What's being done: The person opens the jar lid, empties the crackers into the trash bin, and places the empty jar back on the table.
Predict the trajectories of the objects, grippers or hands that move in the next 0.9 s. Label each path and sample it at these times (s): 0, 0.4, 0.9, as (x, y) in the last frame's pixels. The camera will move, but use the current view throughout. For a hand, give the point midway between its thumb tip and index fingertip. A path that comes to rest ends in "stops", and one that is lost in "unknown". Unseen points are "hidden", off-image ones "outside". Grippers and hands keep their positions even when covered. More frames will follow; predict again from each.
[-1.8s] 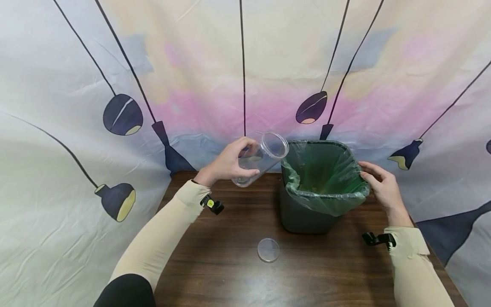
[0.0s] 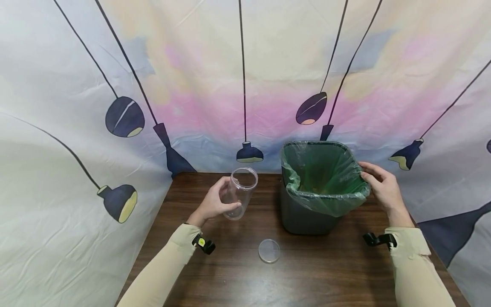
clear plastic jar: (239, 194) (238, 198) (239, 203)
left hand: (232, 193) (231, 199) (231, 205)

